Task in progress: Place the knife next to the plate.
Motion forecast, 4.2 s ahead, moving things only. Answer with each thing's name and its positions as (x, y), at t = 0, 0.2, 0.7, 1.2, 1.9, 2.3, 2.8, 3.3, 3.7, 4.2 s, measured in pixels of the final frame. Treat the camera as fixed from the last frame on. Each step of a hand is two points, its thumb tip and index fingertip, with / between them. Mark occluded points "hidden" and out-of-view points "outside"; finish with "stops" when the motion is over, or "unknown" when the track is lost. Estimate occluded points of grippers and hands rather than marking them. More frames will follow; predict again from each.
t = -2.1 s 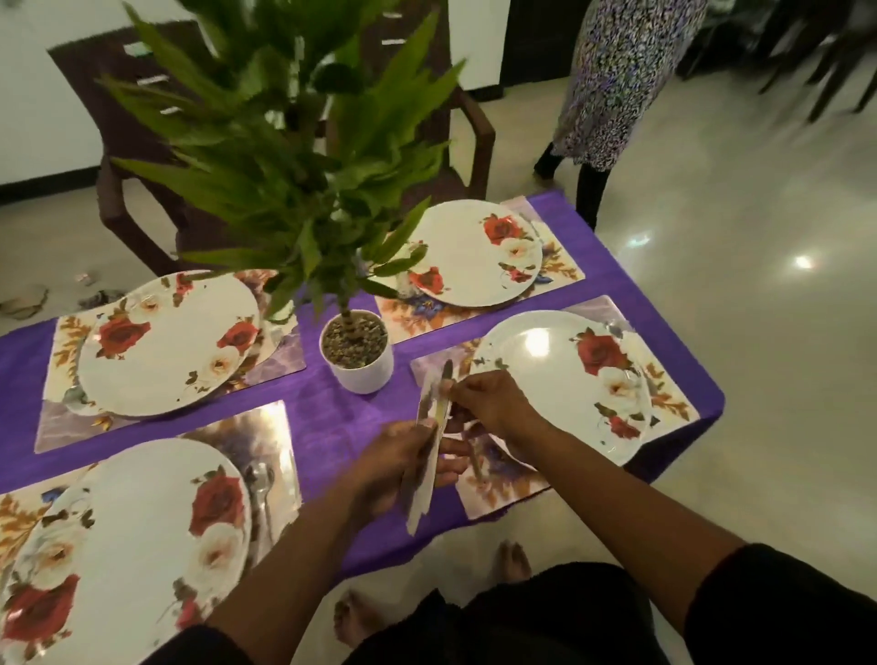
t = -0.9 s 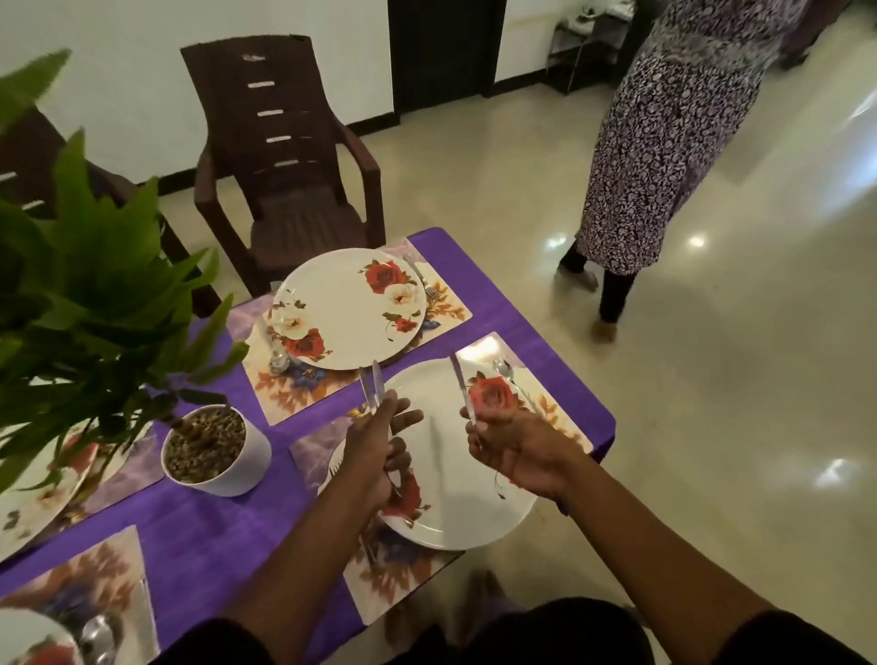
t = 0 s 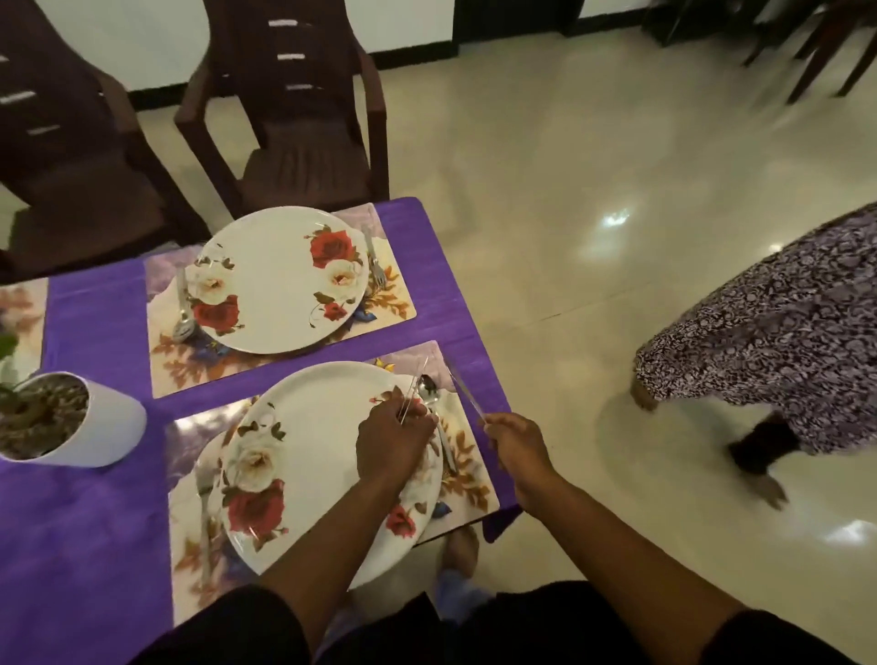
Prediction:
silver table knife: (476, 407) (478, 422) (471, 416) (466, 416) (459, 411) (459, 401) (448, 399) (448, 405) (447, 411) (455, 412)
silver table knife: (412, 392) (418, 399) (396, 407) (346, 439) (345, 454) (244, 473) (209, 490) (187, 491) (335, 456) (364, 459)
silver table knife: (408, 394) (414, 402) (393, 411) (344, 443) (343, 457) (242, 477) (206, 494) (184, 495) (332, 458) (361, 461)
left hand: (429, 413)/(418, 405) (434, 414)/(417, 404) (415, 421)/(398, 423) (366, 453)/(359, 458) (363, 469)/(353, 472) (270, 486)/(260, 486) (227, 509)/(226, 509) (210, 514)/(198, 513) (344, 480)/(315, 450) (372, 491)/(341, 450)
right hand: (489, 421)/(478, 427) (497, 430)/(485, 441) (483, 431)/(479, 432) (469, 428)/(472, 428) (444, 439)/(453, 433) (443, 424)/(451, 426) (439, 427)/(441, 429) (433, 437)/(433, 429) (445, 438)/(453, 429) (437, 444)/(446, 431)

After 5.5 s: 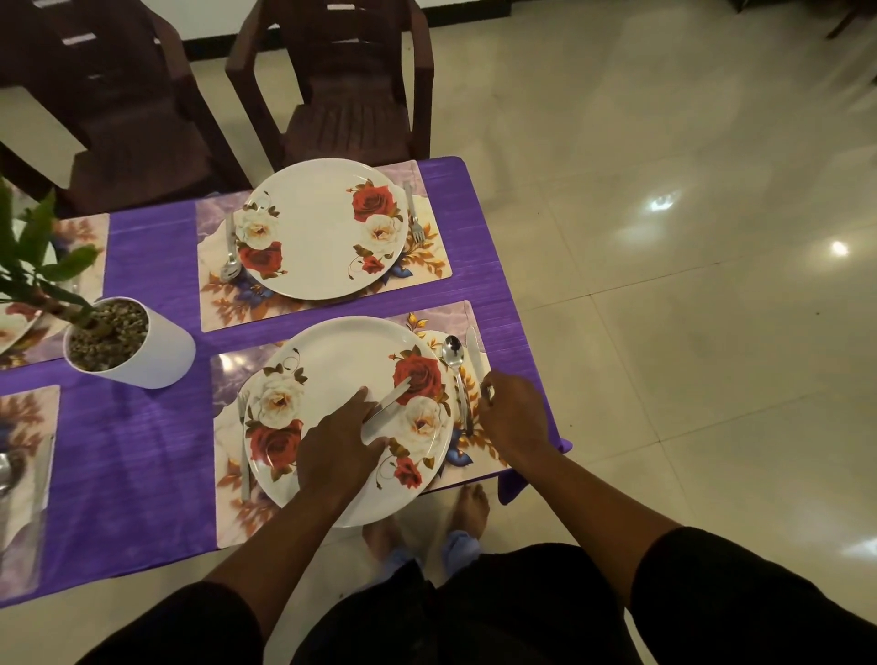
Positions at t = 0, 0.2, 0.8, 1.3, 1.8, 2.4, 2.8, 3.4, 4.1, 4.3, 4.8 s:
silver table knife: (385, 402) (385, 402) (390, 359) (521, 310) (589, 272) (513, 138) (429, 81) (357, 111) (211, 175) (197, 200) (211, 248)
silver table knife: (382, 403) (382, 403) (386, 360) (510, 312) (573, 275) (455, 174) (405, 106) (369, 132) (274, 201) (284, 217) (292, 222)
left hand: (393, 431)/(363, 387) (390, 433)/(363, 389) (385, 372)/(409, 376) (519, 303)/(535, 290) (579, 261)/(581, 251) (473, 161)/(467, 156) (423, 106)/(417, 99) (351, 99)/(356, 118) (289, 189)/(285, 202) (294, 201)/(286, 228) (294, 204)/(288, 237)
right hand: (480, 390)/(488, 380) (479, 392)/(488, 382) (489, 372)/(484, 373) (534, 315)/(535, 315) (600, 275)/(614, 278) (532, 149)/(529, 154) (422, 89)/(425, 79) (347, 96)/(371, 117) (222, 170)/(219, 172) (200, 196)/(211, 186) (208, 228)/(202, 234)

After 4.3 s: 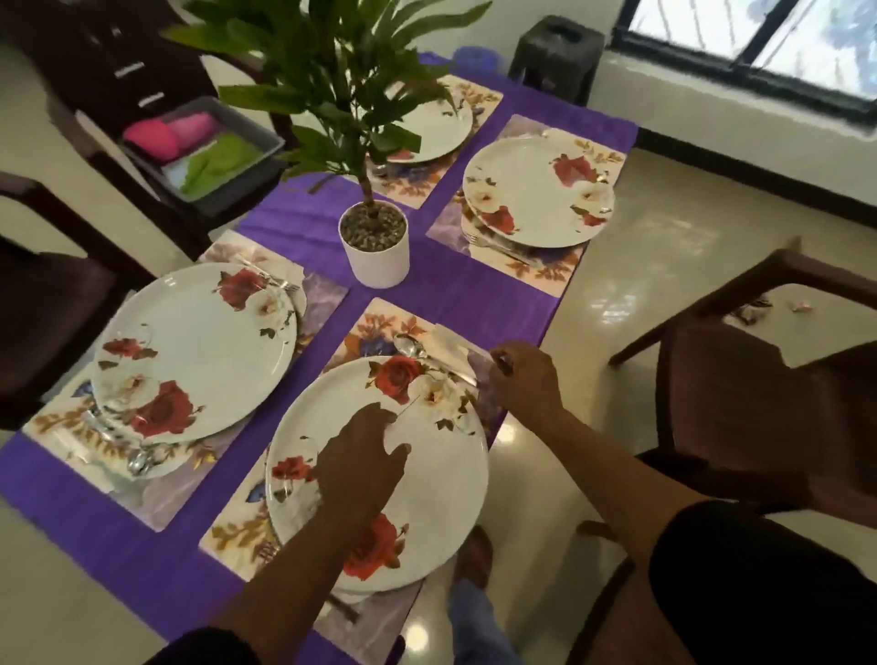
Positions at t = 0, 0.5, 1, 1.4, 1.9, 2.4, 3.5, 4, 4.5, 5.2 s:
silver table knife: (471, 348) (443, 345) (438, 340) (442, 342) (433, 338) (433, 338) (433, 338) (433, 338) hidden hidden
silver table knife: (400, 415) (394, 422) (396, 422) (396, 423) (399, 415) (451, 349) (625, 156) (594, 102) (556, 130) (556, 141)
left hand: (411, 438)/(389, 410) (413, 438)/(382, 408) (418, 437)/(386, 411) (419, 429)/(384, 408) (403, 376)/(426, 377) (455, 329)/(478, 321) (622, 168)/(619, 173) (581, 145)/(556, 152) (567, 171)/(528, 161) (568, 171)/(530, 162)
right hand: (476, 353)/(492, 373) (465, 352)/(468, 347) (458, 351)/(458, 345) (464, 343)/(466, 333) (478, 349)/(477, 331) (480, 361)/(467, 369) (651, 134)/(637, 133) (596, 106)/(592, 111) (566, 134)/(560, 132) (554, 140)/(547, 133)

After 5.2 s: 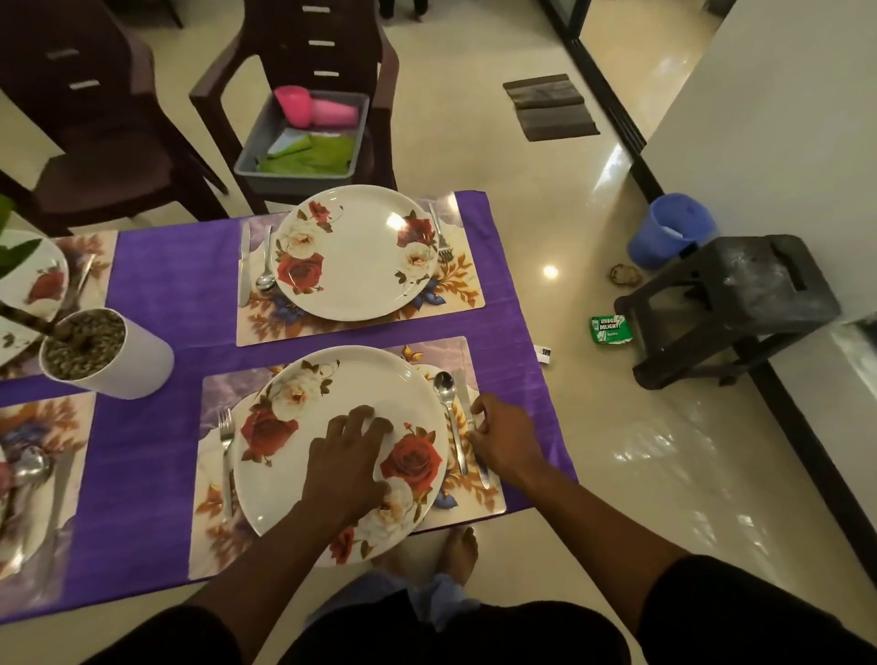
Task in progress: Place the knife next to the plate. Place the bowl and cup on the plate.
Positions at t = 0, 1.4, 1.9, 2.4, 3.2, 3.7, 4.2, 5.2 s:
left hand: (404, 482)/(388, 424) (399, 485)/(388, 427) (424, 408)/(413, 381) (569, 366)/(567, 353) (533, 181)/(526, 180) (416, 83)/(411, 75) (362, 79)/(358, 60) (284, 86)/(284, 107)
right hand: (465, 426)/(471, 410) (468, 432)/(476, 428) (492, 377)/(499, 366) (636, 328)/(624, 306) (565, 156)/(553, 154) (411, 52)/(413, 60) (345, 54)/(347, 61) (295, 73)/(306, 79)

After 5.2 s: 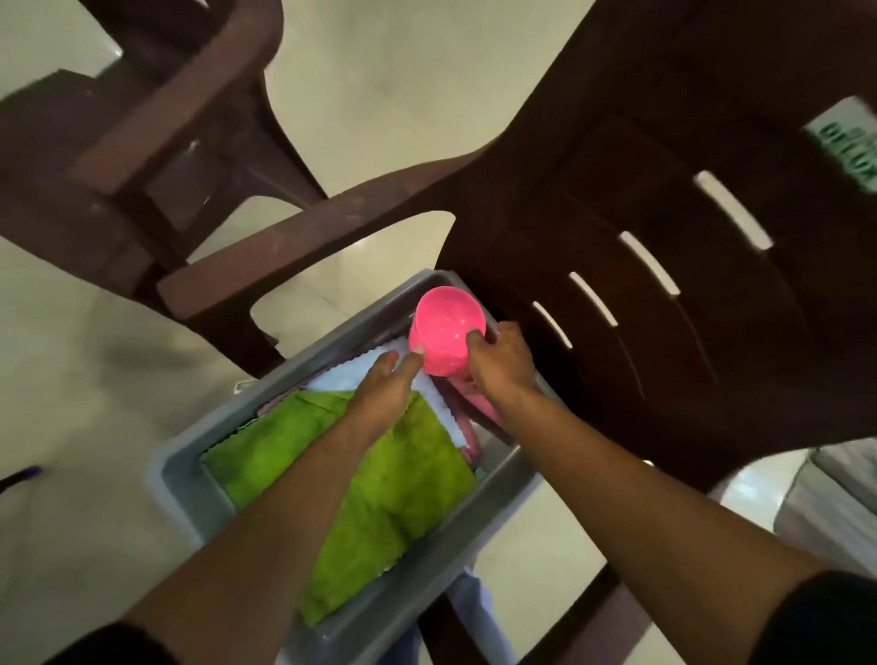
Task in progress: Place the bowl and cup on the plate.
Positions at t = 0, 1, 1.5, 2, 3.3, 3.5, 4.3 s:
pink plastic bowl: (447, 328) (351, 381) outside hidden outside hidden hidden
pink plastic bowl: (445, 337) (354, 396) hidden hidden hidden hidden hidden
pink plastic bowl: (445, 343) (356, 403) hidden hidden hidden hidden hidden
pink plastic bowl: (445, 348) (358, 410) hidden hidden hidden hidden hidden
left hand: (419, 348)/(405, 349) (283, 396)/(304, 389) unknown
right hand: (471, 331)/(491, 333) (397, 390)/(397, 346) unknown

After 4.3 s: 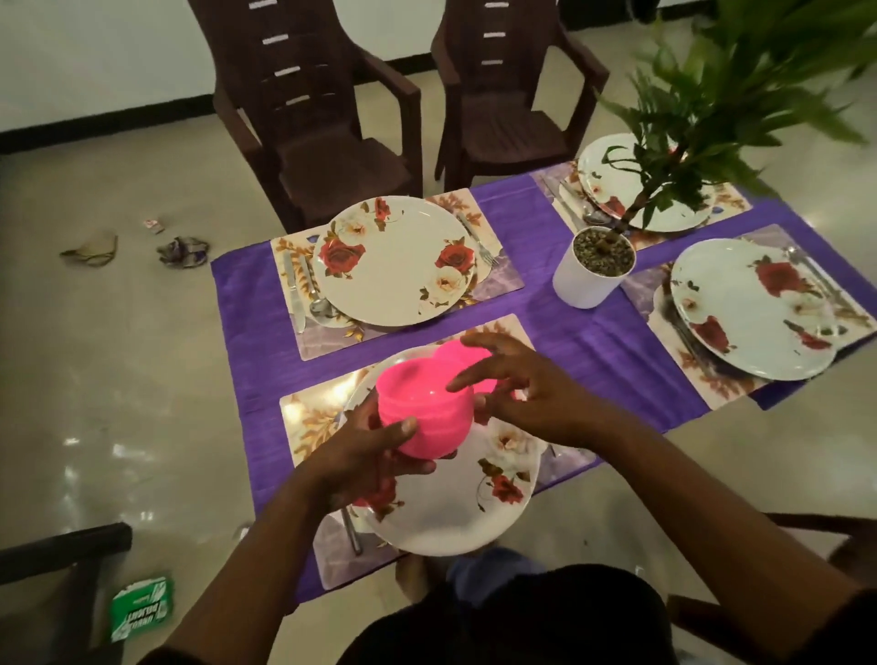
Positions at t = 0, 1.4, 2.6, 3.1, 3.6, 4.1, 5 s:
pink plastic bowl: (425, 400) (738, 295) (760, 266) (754, 274) (778, 264) stops
pink plastic bowl: (426, 410) (760, 351) (773, 324) (748, 306) (742, 295) (748, 269) (674, 177)
pink plastic bowl: (428, 420) (762, 360) (776, 333) (750, 313) (743, 302) (745, 278) (724, 244)
left hand: (425, 430)/(423, 383) (803, 358)/(720, 333) (818, 330)/(738, 314) (786, 309)/(716, 300) (778, 288)/(712, 290) (765, 250)/(726, 269) (715, 246)/(704, 227)
right hand: (474, 402)/(453, 384) (804, 305)/(789, 298) (803, 295)/(799, 269) (799, 287)/(796, 283) (799, 271)/(793, 258) (784, 257)/(769, 254) (695, 193)/(687, 192)

